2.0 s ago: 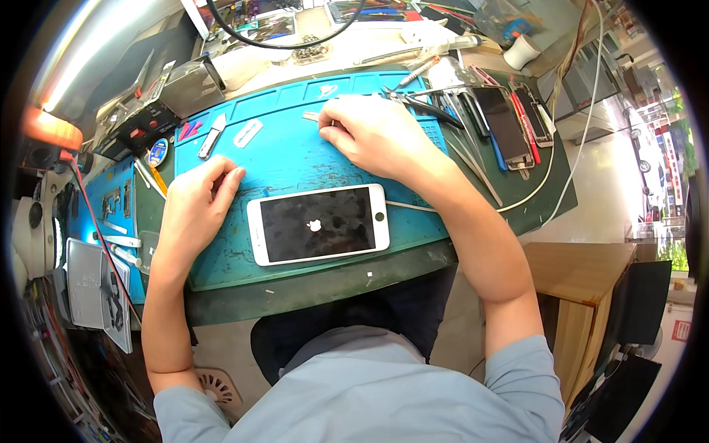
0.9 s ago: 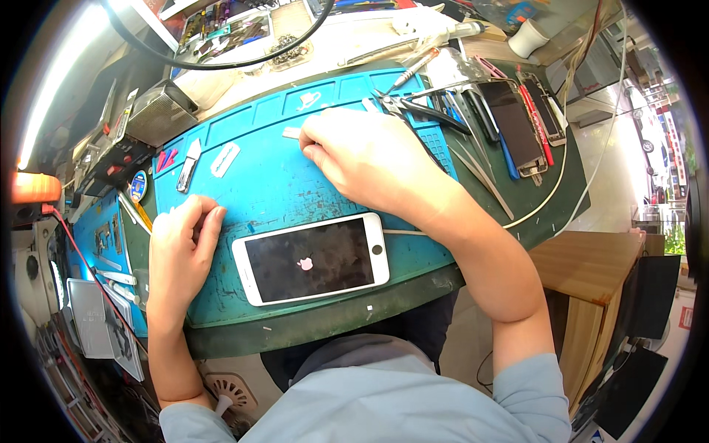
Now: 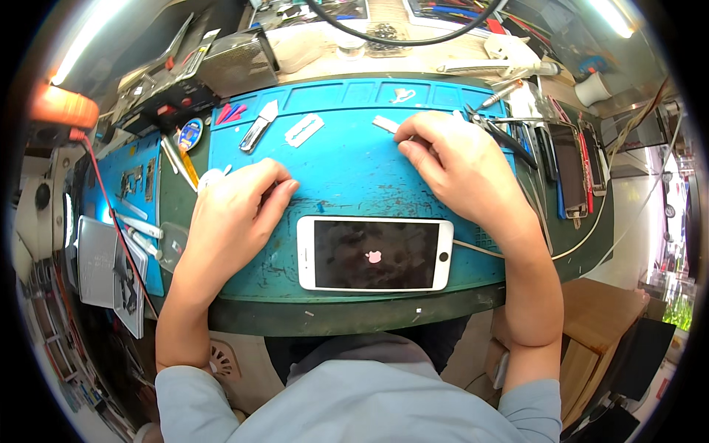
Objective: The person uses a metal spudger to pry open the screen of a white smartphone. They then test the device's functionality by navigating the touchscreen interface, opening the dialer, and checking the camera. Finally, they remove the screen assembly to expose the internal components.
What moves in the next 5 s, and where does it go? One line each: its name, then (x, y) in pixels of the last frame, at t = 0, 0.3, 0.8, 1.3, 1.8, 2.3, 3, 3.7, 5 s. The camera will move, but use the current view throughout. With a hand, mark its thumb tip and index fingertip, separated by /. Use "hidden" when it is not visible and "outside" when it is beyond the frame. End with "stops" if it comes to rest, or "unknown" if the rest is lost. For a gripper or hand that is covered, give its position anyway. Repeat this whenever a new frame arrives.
left hand: (292, 188)/(281, 187) (292, 185)/(282, 186) (296, 182)/(283, 180) (295, 179)/(283, 176) (290, 178)/(278, 176) (289, 179)/(276, 178) (287, 177)/(274, 176) (292, 180)/(278, 179) (307, 200)/(315, 195)

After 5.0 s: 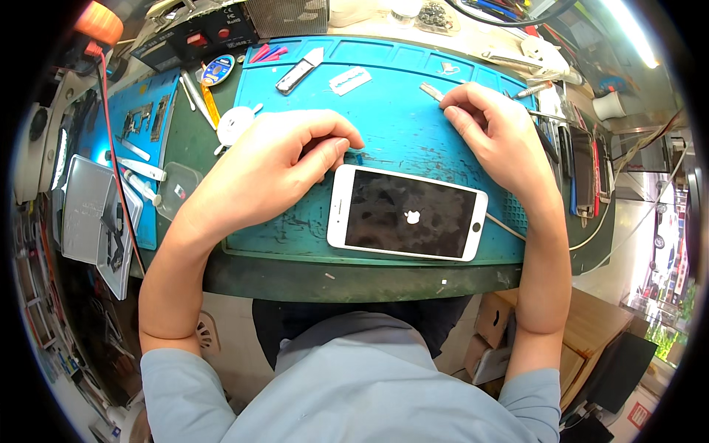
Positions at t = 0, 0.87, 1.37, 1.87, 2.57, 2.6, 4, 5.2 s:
left hand: (343, 150)/(348, 148) (325, 97)/(324, 100) (335, 114)/(310, 129) (335, 128)/(309, 132) (327, 125)/(305, 129) (327, 125)/(305, 129) (326, 125)/(300, 133) (322, 126)/(297, 135)
right hand: (450, 112)/(451, 105) (451, 111)/(451, 104) (448, 110)/(449, 105) (448, 110)/(449, 105) (445, 109)/(445, 105) (445, 109)/(444, 106) (439, 105)/(438, 101) (434, 105)/(433, 103)

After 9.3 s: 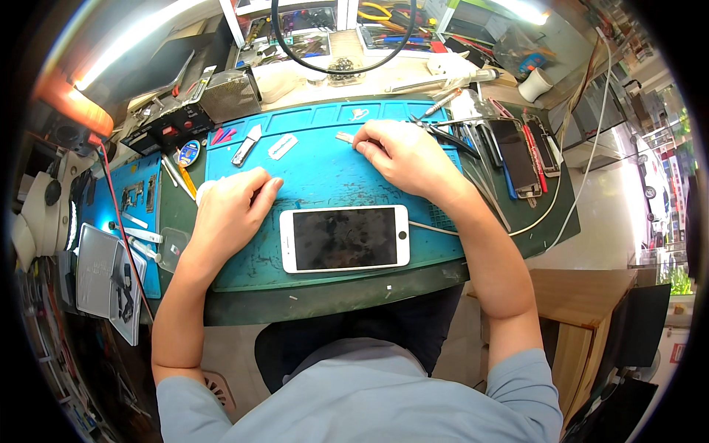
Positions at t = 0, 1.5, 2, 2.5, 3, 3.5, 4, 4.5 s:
white smartphone: (345, 238) (346, 237) (361, 194) (367, 143) stops
left hand: (276, 184)/(260, 192) (296, 266)/(327, 184) (296, 210)/(285, 110) (390, 201)/(377, 172) (384, 202)/(376, 180) (385, 202)/(378, 179) stops
right hand: (361, 146)/(362, 141) (340, 187)/(345, 187) (350, 154)/(339, 165) (389, 99)/(365, 99) (406, 108)/(375, 98) stops

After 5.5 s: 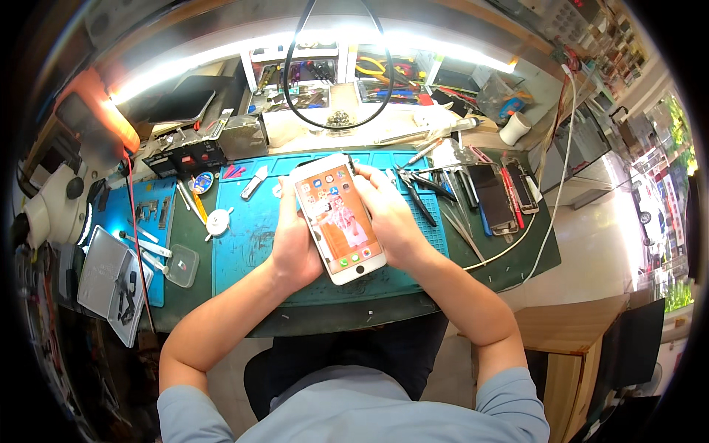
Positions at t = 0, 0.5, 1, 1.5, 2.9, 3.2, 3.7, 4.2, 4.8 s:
left hand: (282, 175)/(345, 172) (285, 176)/(351, 174) (291, 174)/(358, 180) (292, 175)/(364, 184) (276, 167)/(353, 171) stops
right hand: (358, 178)/(345, 172) (363, 176)/(358, 163) (362, 177)/(362, 171) (364, 174)/(365, 172) (353, 207)/(363, 155) (335, 223)/(354, 159) (363, 208)/(356, 158) (361, 198)/(352, 161) (357, 198)/(352, 160)

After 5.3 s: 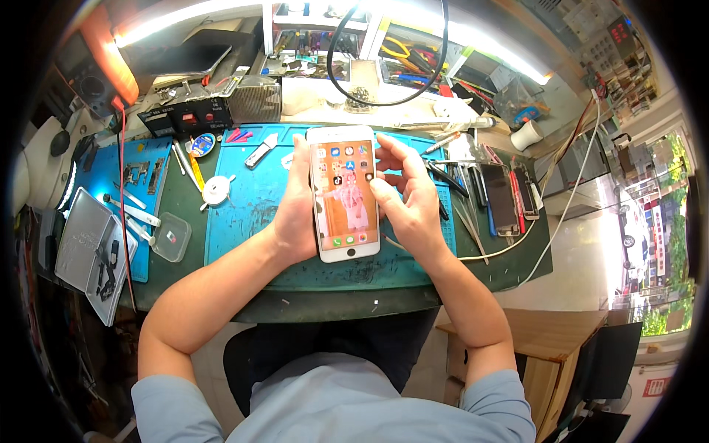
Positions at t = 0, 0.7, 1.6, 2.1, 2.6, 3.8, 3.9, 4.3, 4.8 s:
white smartphone: (343, 193) (327, 186) stops
left hand: (294, 134)/(371, 147) (256, 137)/(354, 145) (248, 146)/(355, 158) (251, 145)/(355, 158) (251, 147)/(356, 164) stops
right hand: (373, 186)/(377, 140) (356, 254)/(348, 259) (350, 251)/(346, 267) stops

